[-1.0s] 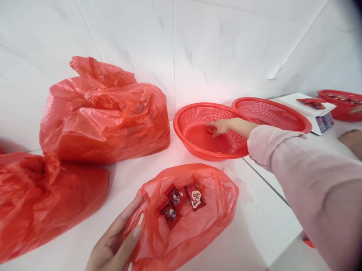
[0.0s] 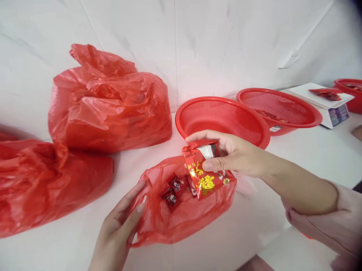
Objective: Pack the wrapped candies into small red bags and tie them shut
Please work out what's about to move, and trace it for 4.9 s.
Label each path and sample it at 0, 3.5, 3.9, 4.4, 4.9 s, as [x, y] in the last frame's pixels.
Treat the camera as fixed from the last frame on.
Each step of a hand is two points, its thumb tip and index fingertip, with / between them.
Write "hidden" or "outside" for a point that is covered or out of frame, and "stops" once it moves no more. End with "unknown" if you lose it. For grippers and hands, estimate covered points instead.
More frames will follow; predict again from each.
small red plastic bag: [181, 203] [162, 210] [190, 172] [169, 201] [152, 240]
red plastic basket with white label: [279, 111] [297, 102] outside [209, 120] [222, 123]
left hand: [146, 200]/[143, 182] [180, 146]/[179, 151] [211, 130]/[211, 134] [166, 171]/[167, 170] [146, 202]/[150, 209]
right hand: [202, 171]/[187, 147] [284, 112]/[286, 114] outside [249, 155]/[234, 156] [224, 146]/[217, 142]

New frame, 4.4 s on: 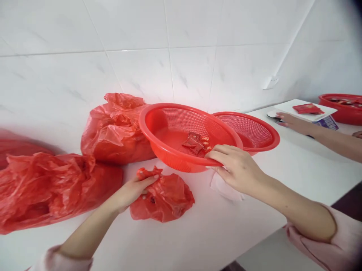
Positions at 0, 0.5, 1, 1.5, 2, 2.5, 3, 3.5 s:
small red plastic bag: [163, 197] [148, 213] [153, 212] [149, 216] [154, 216] [159, 205] [161, 207] [166, 206]
red plastic basket with white label: [189, 138] [209, 138] stops
left hand: [161, 174]/[163, 175] [145, 188]/[148, 197] [158, 183]/[159, 204] [156, 206]/[160, 209] [143, 193]/[156, 181] [120, 237]/[127, 242] [143, 187]/[142, 199] [150, 187]/[150, 196]
right hand: [217, 161]/[207, 162] [212, 157]/[206, 153] [165, 185]/[171, 188] [160, 187]/[148, 181] [156, 187]/[158, 198] [183, 171]/[185, 178] [164, 179]/[163, 182] [169, 176]/[169, 180]

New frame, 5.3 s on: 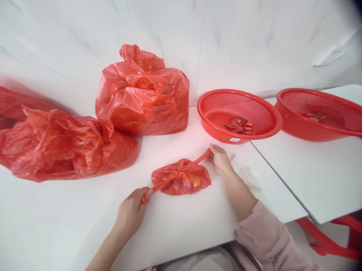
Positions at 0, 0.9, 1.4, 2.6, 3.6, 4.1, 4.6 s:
small red plastic bag: [181, 178] [186, 182] [186, 182] [187, 195] [179, 184] [181, 198] [178, 198]
left hand: [149, 190]/[144, 205] [173, 168]/[172, 175] [174, 168]/[174, 175] [181, 165]/[187, 165] [178, 175]/[178, 176] [176, 177]/[178, 170] [173, 179]/[175, 175]
right hand: [210, 141]/[209, 150] [189, 160]/[189, 164] [188, 161]/[190, 166] [189, 147]/[189, 150] [184, 177]/[179, 172] [179, 174]/[177, 174] [179, 177]/[178, 178]

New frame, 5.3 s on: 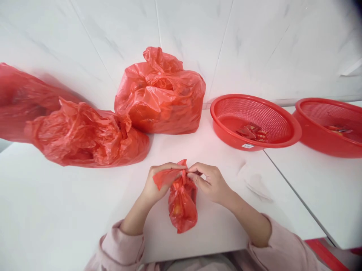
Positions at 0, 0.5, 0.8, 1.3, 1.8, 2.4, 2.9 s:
small red plastic bag: [182, 200] [180, 191] [178, 190] [184, 184] stops
left hand: [181, 172]/[183, 170] [172, 163]/[173, 167] [187, 160]/[187, 156] [181, 171]/[182, 170] [176, 168]/[175, 170] [184, 167]/[178, 163] [181, 164]/[180, 163]
right hand: [190, 174]/[188, 178] [195, 178]/[193, 179] [188, 173]/[189, 172] [187, 174]/[185, 167] [187, 177]/[188, 173] [185, 186]/[191, 186] [188, 187]/[192, 196]

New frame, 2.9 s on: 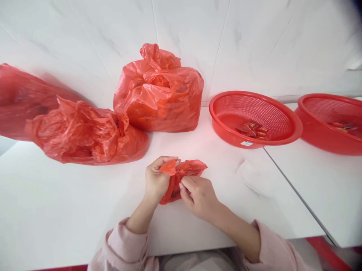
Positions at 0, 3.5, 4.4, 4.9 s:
bunch of crumpled red plastic bags: [82, 128] [129, 107] [101, 114] [96, 116]
left hand: [178, 161]/[178, 161] [151, 133]/[149, 144] unknown
right hand: [185, 184]/[189, 193] [207, 163]/[197, 159] unknown

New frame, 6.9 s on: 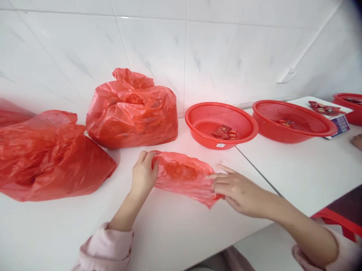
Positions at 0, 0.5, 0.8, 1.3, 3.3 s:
small red plastic bag: [184, 176] [190, 175] [178, 182] [189, 172] hidden
left hand: [159, 162]/[162, 156] [161, 180]/[172, 171] [138, 188]/[148, 179] [160, 180]/[165, 174] unknown
right hand: [224, 192]/[219, 202] [185, 172]/[181, 175] [203, 188]/[184, 171] [179, 177]/[174, 179] unknown

